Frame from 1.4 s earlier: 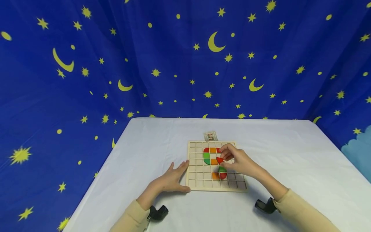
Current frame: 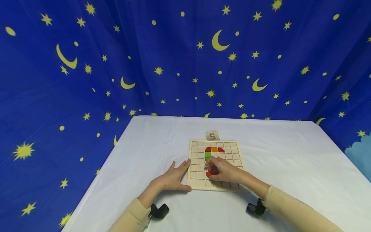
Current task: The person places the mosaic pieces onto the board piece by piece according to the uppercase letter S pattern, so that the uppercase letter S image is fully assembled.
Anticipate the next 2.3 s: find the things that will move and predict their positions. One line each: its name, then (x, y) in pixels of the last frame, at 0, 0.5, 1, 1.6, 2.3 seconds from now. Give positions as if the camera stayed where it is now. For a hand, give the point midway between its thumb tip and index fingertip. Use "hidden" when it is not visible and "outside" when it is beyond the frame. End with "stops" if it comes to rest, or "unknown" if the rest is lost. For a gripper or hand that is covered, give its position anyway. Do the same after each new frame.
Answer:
right hand: (206, 172) (206, 172) (206, 172) (206, 172) (221, 147)

